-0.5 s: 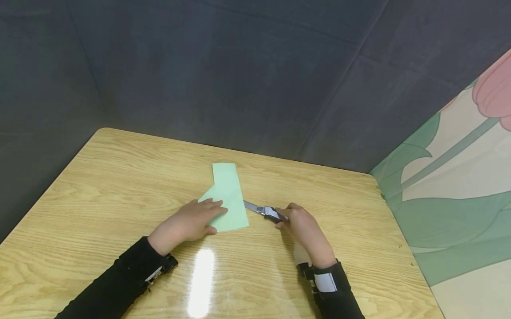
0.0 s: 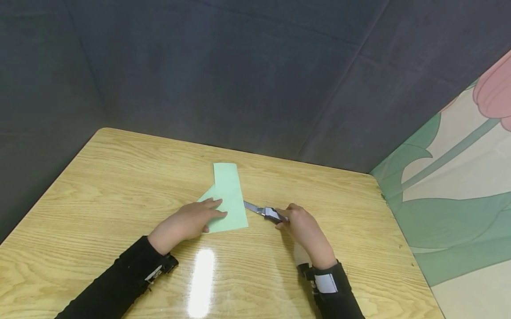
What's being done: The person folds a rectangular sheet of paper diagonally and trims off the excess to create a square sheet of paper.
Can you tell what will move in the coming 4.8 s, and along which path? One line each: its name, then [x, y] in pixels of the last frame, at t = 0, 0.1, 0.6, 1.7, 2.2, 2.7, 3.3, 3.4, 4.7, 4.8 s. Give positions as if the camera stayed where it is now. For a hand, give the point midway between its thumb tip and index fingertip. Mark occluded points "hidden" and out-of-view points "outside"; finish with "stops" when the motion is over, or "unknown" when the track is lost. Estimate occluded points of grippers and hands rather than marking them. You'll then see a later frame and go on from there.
silver and black utility knife: [270, 213] [270, 213] [269, 213] [261, 209] [269, 207] [263, 208] [265, 207] [267, 207] [259, 201] [258, 201]
right hand: [282, 219] [282, 219] [281, 219] [271, 213] [279, 213] [274, 213] [276, 213] [277, 213] [270, 205] [271, 205]

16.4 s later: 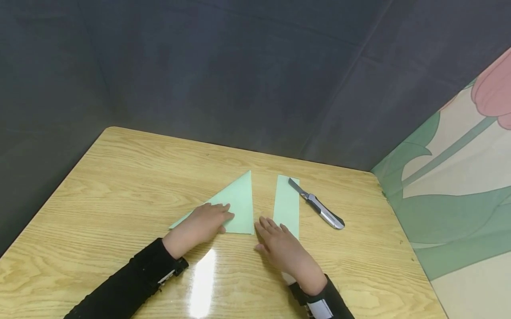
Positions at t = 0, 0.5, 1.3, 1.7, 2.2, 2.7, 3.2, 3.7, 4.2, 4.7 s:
light green paper sheet: [228, 209] [227, 208] [228, 210] [228, 208] [222, 202] [221, 199] [220, 203] [220, 205] [219, 204] hidden
left hand: [235, 225] [235, 224] [238, 222] [238, 216] [227, 184] [220, 189] [217, 199] [218, 210] [221, 211] unknown
right hand: [262, 234] [259, 238] [256, 232] [253, 237] [252, 243] [254, 246] [258, 249] [248, 225] [229, 207] unknown

